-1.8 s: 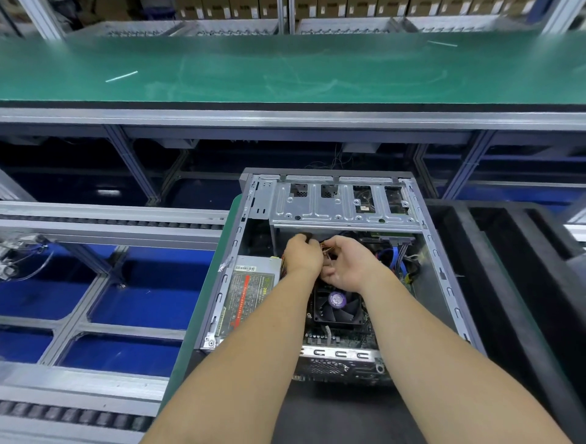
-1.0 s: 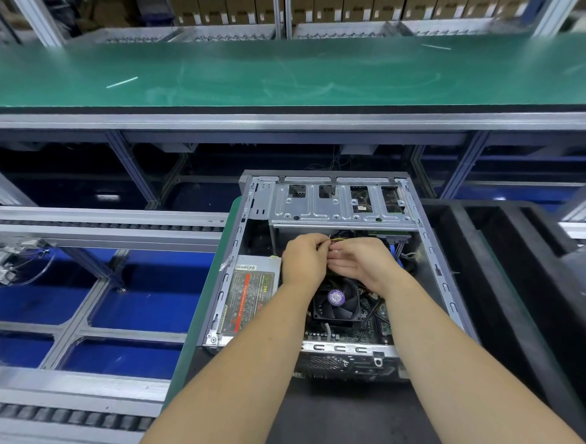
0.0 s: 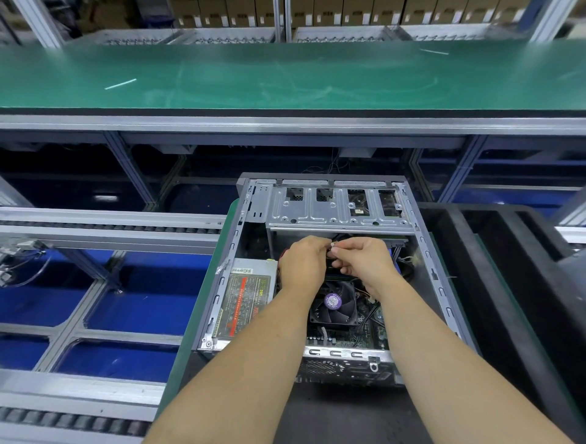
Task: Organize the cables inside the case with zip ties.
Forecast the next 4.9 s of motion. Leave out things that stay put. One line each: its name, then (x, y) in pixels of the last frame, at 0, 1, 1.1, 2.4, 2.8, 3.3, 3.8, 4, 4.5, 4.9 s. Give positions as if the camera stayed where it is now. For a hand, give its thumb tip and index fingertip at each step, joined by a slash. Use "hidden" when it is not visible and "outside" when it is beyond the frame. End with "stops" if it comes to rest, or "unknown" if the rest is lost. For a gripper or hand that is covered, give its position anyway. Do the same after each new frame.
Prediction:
left hand: (322, 245)/(329, 246) (324, 245)/(332, 246) (324, 245)/(333, 245) (322, 244)/(326, 244) (320, 247)/(326, 244) (320, 247)/(324, 242) (318, 247)/(322, 248) (318, 248)/(322, 246) (315, 248)/(319, 253) (314, 252)/(319, 243)
right hand: (333, 253)/(331, 250) (332, 251)/(334, 249) (332, 250)/(331, 249) (337, 240)/(330, 244) (329, 252)/(329, 262) (330, 251)/(328, 262) (330, 262)/(330, 271) (329, 248)/(326, 268) (325, 246)/(328, 258) (329, 253)/(329, 271)

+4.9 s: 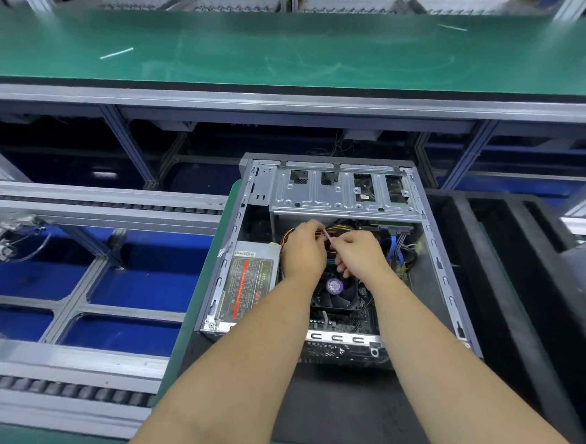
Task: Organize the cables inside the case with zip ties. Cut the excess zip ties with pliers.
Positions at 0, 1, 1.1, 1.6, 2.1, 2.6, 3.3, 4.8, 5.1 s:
bundle of multicolored power cables: (330, 232) (317, 234) stops
left hand: (317, 237)/(322, 228) (106, 351)/(125, 349) (23, 438)/(42, 436) outside outside unknown
right hand: (332, 238)/(332, 257) (139, 318)/(120, 358) (62, 394)/(51, 442) outside outside outside outside (347, 253)/(322, 243) (355, 264)/(334, 256)

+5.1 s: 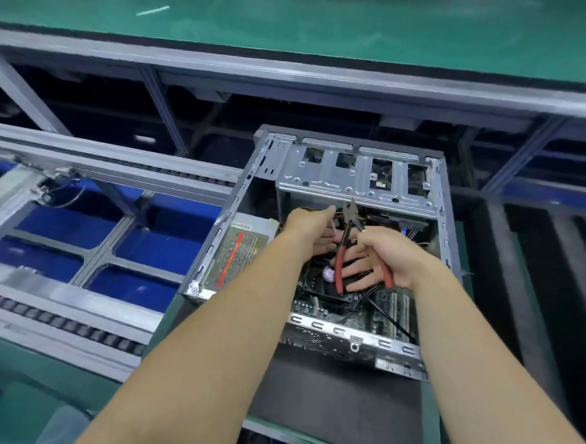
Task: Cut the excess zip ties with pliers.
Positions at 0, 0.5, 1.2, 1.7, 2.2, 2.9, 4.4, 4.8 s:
red-handled cutting pliers: (354, 245) (349, 256) (353, 252) (353, 252) (357, 248) (357, 248) (477, 210) (525, 288)
left hand: (335, 214)/(333, 227) (320, 235)/(324, 239) (324, 232)/(329, 236) (322, 231)/(328, 235) (317, 228)/(329, 231) (319, 227)/(328, 228) (418, 197)/(429, 200) (419, 234)/(429, 237)
right hand: (357, 253)/(338, 242) (358, 256)/(343, 263) (339, 233)/(347, 253) (338, 227)/(356, 257) (341, 238)/(360, 254) (354, 244)/(355, 259) (440, 218)/(456, 214) (500, 283)/(505, 294)

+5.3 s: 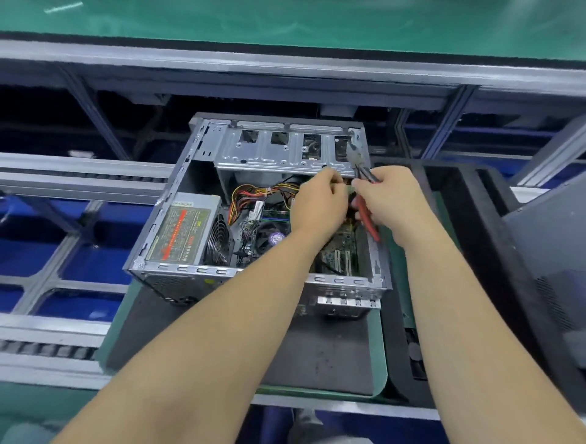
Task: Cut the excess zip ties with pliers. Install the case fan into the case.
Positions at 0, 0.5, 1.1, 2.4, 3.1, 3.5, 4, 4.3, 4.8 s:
red-handled cutting pliers: (363, 190) (107, 307) outside outside outside outside stops
left hand: (336, 186)/(343, 190) (88, 293)/(103, 296) outside outside outside outside outside outside outside
right hand: (357, 184)/(355, 198) (101, 293)/(96, 312) outside outside outside outside outside outside outside

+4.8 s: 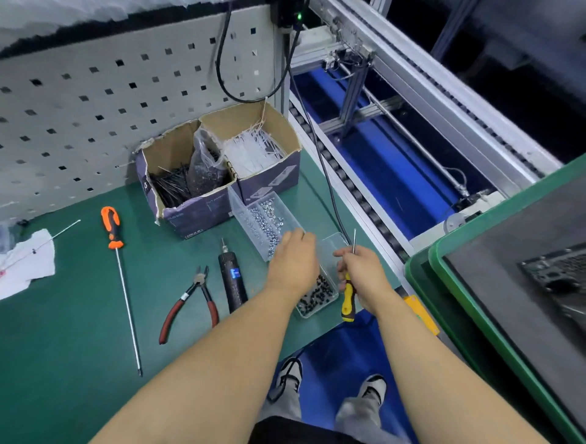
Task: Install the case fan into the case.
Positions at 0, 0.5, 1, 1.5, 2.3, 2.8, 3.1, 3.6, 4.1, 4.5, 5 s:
yellow-handled screwdriver: (349, 284) (361, 222) (364, 201) (358, 203) (356, 221) (354, 217) (346, 216) (520, 206) outside outside outside
left hand: (304, 250)/(310, 240) (271, 235)/(266, 221) (261, 238)/(262, 232) (258, 241)/(266, 239) (256, 246)/(261, 239) (256, 236)/(262, 233) (285, 213)/(287, 206) (385, 215)/(393, 209) outside outside outside
right hand: (346, 265)/(334, 259) (332, 237)/(330, 219) (334, 239)/(323, 221) (331, 238)/(320, 222) (330, 250)/(320, 235) (333, 242)/(323, 228) (328, 240)/(319, 225) (401, 229)/(404, 224) outside outside outside

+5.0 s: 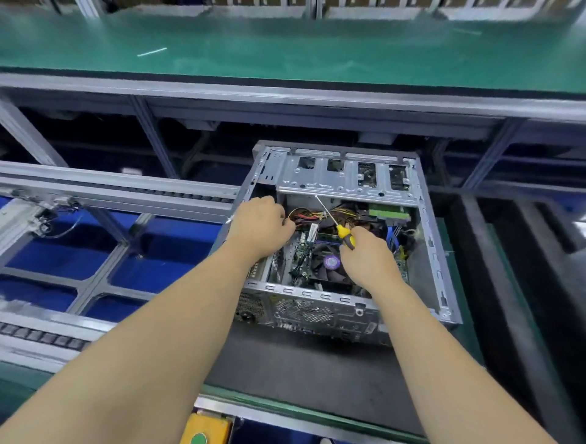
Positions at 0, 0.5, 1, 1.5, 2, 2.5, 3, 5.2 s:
yellow-handled screwdriver: (344, 233) (300, 230) (322, 212) (351, 213) (340, 220) (336, 221) (341, 211) (465, 331)
left hand: (286, 217)/(275, 232) (286, 218)/(271, 231) (280, 203)/(291, 211) (311, 213)/(330, 217) (312, 221)/(337, 225) (318, 223)/(334, 227) (318, 227)/(330, 230) (436, 349)/(437, 336)
right hand: (346, 245)/(351, 251) (290, 239)/(298, 248) (312, 223)/(318, 233) (337, 227)/(329, 220) (326, 229)/(328, 234) (326, 228)/(326, 236) (339, 223)/(343, 231) (454, 342)/(473, 347)

